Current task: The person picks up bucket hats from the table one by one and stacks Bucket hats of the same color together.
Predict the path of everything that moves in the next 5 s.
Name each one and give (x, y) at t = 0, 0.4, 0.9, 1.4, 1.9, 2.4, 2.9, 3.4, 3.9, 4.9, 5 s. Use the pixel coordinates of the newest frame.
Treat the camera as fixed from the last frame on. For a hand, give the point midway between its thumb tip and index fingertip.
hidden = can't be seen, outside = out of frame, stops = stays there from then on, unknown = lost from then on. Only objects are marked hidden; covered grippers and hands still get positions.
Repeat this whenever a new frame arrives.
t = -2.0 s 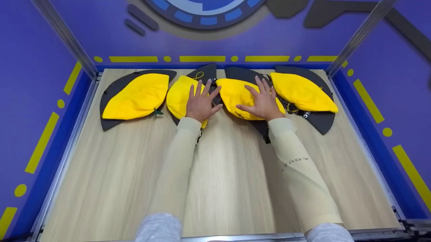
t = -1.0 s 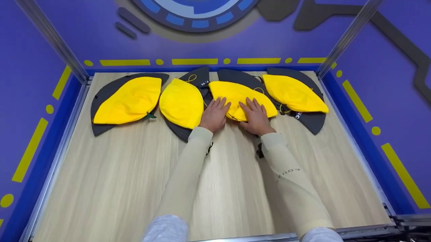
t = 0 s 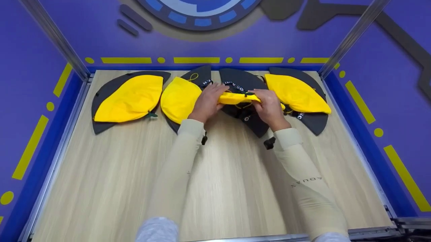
yellow bucket hat with green sprout: (240, 99) (238, 101) (242, 93) (241, 81) (222, 80) (204, 123) (198, 151) (202, 159) stops
left hand: (230, 99) (225, 106) (219, 99) (209, 89) (184, 88) (173, 130) (171, 152) (180, 160) (183, 163) (197, 132) (197, 131)
right hand: (250, 98) (256, 100) (262, 93) (278, 88) (265, 95) (242, 133) (230, 152) (233, 158) (232, 157) (203, 162) (200, 165)

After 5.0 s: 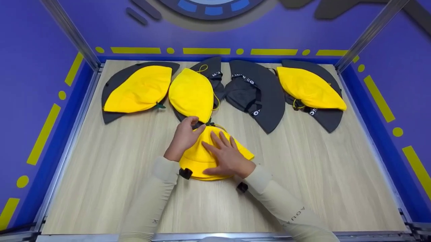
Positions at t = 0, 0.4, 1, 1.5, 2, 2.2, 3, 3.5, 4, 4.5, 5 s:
yellow bucket hat with green sprout: (191, 94) (191, 94) (191, 92) (187, 87) (188, 86) (195, 86) (222, 62) (235, 64) (235, 80) (233, 91) (213, 104)
left hand: (204, 124) (203, 121) (197, 113) (199, 93) (197, 95) (202, 93) (206, 88) (205, 95) (201, 104) (198, 109) (181, 111)

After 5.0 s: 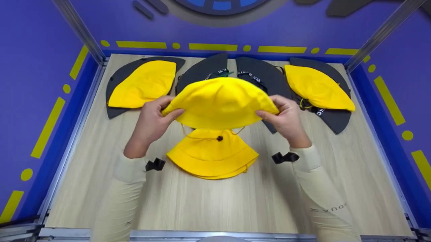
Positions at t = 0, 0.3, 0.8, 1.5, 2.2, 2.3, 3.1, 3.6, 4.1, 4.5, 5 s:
yellow bucket hat with green sprout: (220, 102) (215, 123) (212, 147) (212, 150) stops
yellow bucket hat with green sprout: (319, 87) (319, 87) (319, 87) (319, 87) (319, 87) (319, 87) (319, 87) (311, 83) (312, 81) (311, 73) (310, 74)
left hand: (187, 109) (186, 122) (186, 145) (189, 146) (228, 150) stops
right hand: (260, 109) (249, 124) (240, 143) (239, 146) (247, 134) (252, 129) (304, 92) (314, 96) (319, 95) (336, 85) (344, 69)

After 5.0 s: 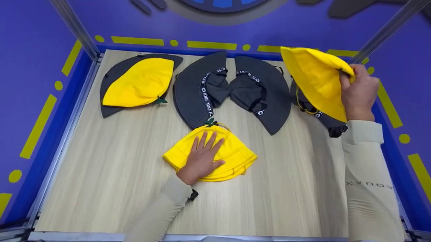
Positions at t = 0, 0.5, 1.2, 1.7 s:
yellow bucket hat with green sprout: (318, 79) (310, 65) (302, 67) (277, 86)
right hand: (346, 72) (344, 47) (339, 40) (306, 60)

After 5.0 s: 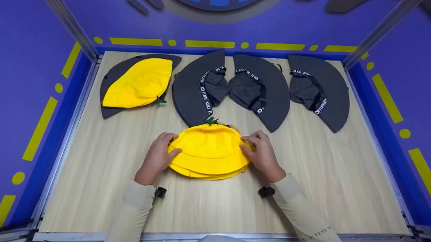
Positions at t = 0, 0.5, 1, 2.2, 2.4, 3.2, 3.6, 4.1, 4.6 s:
yellow bucket hat with green sprout: (139, 83) (139, 83) (139, 83) (141, 81) (141, 81) (145, 70) (152, 61) (169, 50) (193, 56)
left hand: (183, 146) (179, 128) (160, 101) (134, 95) (132, 97) (118, 76) (127, 64) (137, 46) (155, 48)
right hand: (242, 145) (210, 155) (202, 155) unknown

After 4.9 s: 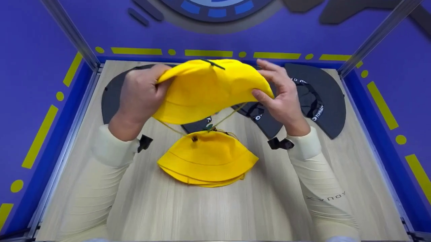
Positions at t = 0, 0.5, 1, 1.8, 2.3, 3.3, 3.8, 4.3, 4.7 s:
yellow bucket hat with green sprout: (211, 89) (216, 105) (210, 130) (209, 157) (207, 157) (194, 156) (187, 156) stops
left hand: (179, 77) (186, 99) (184, 119) (189, 144) (217, 157) (204, 162) (198, 158) stops
right hand: (255, 84) (260, 102) (249, 127) (243, 150) (233, 157) (205, 166) (198, 165) (217, 145) (246, 119)

